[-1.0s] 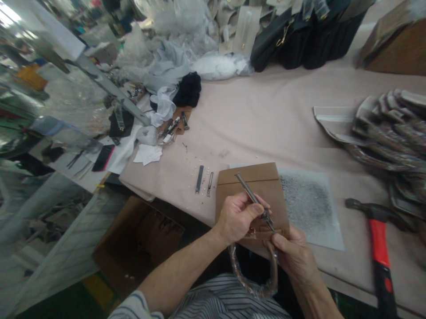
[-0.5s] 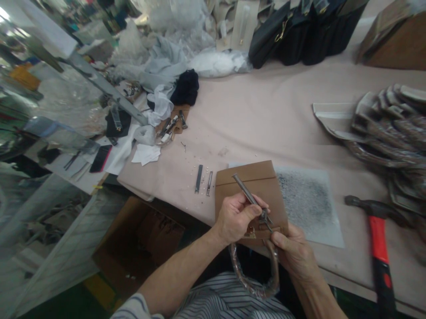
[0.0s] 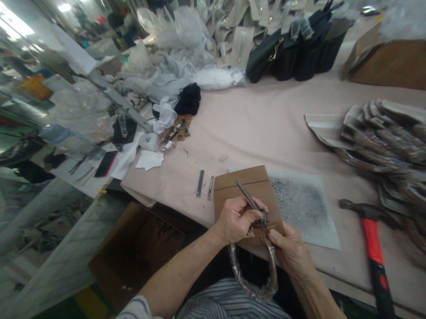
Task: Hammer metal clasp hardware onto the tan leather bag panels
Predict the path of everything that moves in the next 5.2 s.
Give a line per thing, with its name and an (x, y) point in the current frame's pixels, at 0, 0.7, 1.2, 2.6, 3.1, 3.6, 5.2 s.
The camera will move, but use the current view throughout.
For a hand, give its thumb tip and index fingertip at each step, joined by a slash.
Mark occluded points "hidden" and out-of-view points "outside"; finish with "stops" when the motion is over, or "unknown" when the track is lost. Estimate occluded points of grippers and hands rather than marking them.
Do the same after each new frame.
tan leather bag panel with handle: (249, 202) (244, 202) (239, 193) stops
red-handled claw hammer: (372, 240) (372, 240) (372, 240) hidden (373, 250) (354, 225) (379, 225)
two-pronged metal punch: (252, 203) (263, 212) (266, 204) (267, 216) (268, 221) (268, 221) (270, 227)
right hand: (268, 230)/(261, 223) (268, 234)/(266, 233) (262, 225)/(262, 224) unknown

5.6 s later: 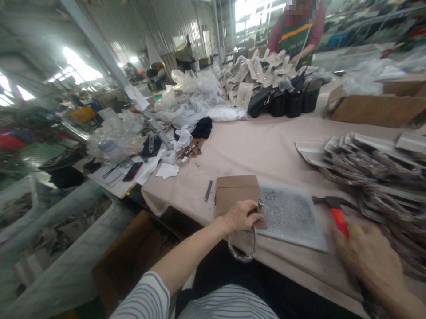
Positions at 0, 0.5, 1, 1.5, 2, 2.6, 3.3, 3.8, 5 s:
tan leather bag panel with handle: (240, 199) (239, 200) (239, 198) (238, 197) (237, 199) (247, 198) stops
two-pronged metal punch: (260, 208) (239, 190) (197, 182) stops
flat dark steel chisel punch: (208, 191) (208, 191) (208, 191) (208, 191) (208, 191) (208, 191) (208, 191) (208, 191) (220, 192)
left hand: (262, 216)/(260, 215) (245, 190)/(247, 193) (197, 189)/(195, 190) (225, 219)/(226, 217) (221, 222)/(226, 224) (234, 220)/(239, 213) (209, 198)/(206, 195) (208, 199)/(207, 195) (228, 201)/(227, 202)
right hand: (330, 223)/(335, 231) (260, 220)/(257, 212) (257, 217)/(254, 217) (257, 220)/(250, 220) (265, 220)/(256, 225) (268, 221)/(260, 218) stops

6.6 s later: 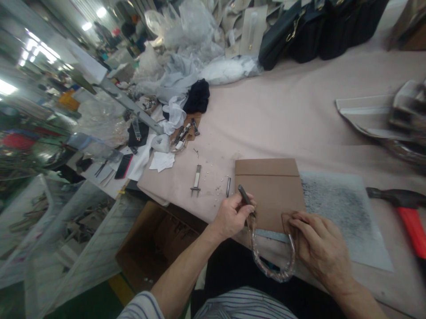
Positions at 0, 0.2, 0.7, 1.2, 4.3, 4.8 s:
flat dark steel chisel punch: (246, 198) (248, 202) (254, 207) (256, 209) (262, 214) (264, 212)
left hand: (254, 207)/(254, 199) (257, 208)/(256, 202) (260, 212)/(265, 211) (262, 213)/(266, 212) (269, 217)/(269, 212) (268, 217)/(269, 213)

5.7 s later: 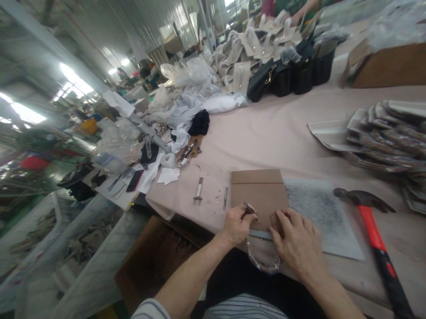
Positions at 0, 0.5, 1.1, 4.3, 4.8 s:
tan leather bag panel with handle: (260, 199) (260, 199) (258, 207) stops
red-handled claw hammer: (372, 229) (372, 229) (372, 229) (338, 231) (361, 234)
flat dark steel chisel punch: (250, 210) (243, 204) (246, 214) (258, 220) (261, 217)
left hand: (253, 214)/(255, 215) (248, 208)/(248, 207) (253, 219)/(255, 217) (263, 224)/(262, 223) (264, 225)/(262, 224)
right hand: (274, 224)/(275, 213) (274, 225)/(283, 217) (286, 245)/(297, 249) (321, 262)/(337, 269) unknown

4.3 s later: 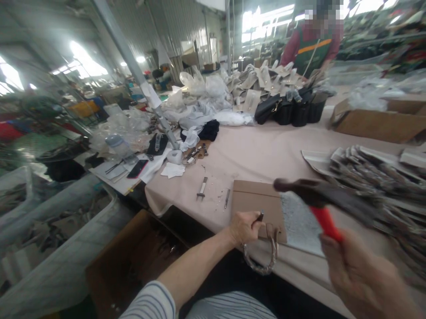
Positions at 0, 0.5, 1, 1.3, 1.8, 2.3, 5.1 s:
red-handled claw hammer: (328, 223) (340, 232) (351, 240) (356, 243) (356, 243) (356, 243) hidden
flat dark steel chisel punch: (259, 219) (262, 217) (258, 220) (256, 215) (216, 187) (213, 189) (213, 189)
thin round metal hole punch: (227, 198) (227, 198) (227, 198) (227, 198) (227, 198) (228, 193) (256, 222)
left hand: (262, 224)/(261, 224) (262, 225)/(261, 225) (263, 225)/(263, 220) (258, 214)/(259, 215) (216, 191)/(215, 189) (228, 199)/(227, 198) (260, 220)/(262, 222)

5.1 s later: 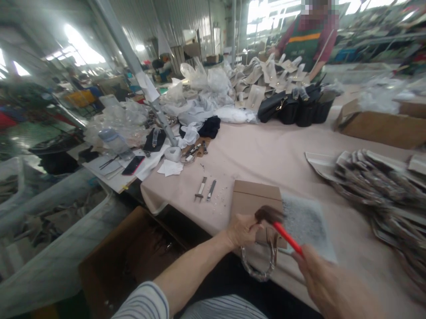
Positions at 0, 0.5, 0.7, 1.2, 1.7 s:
red-handled claw hammer: hidden (345, 238) (354, 244) (380, 264) (380, 264)
thin round metal hole punch: (256, 226) (259, 221) (260, 223) (260, 224) (224, 190)
left hand: (261, 225)/(262, 226) (262, 225)/(261, 229) (263, 226)/(263, 227) (262, 229)/(264, 230) (227, 193)/(226, 197)

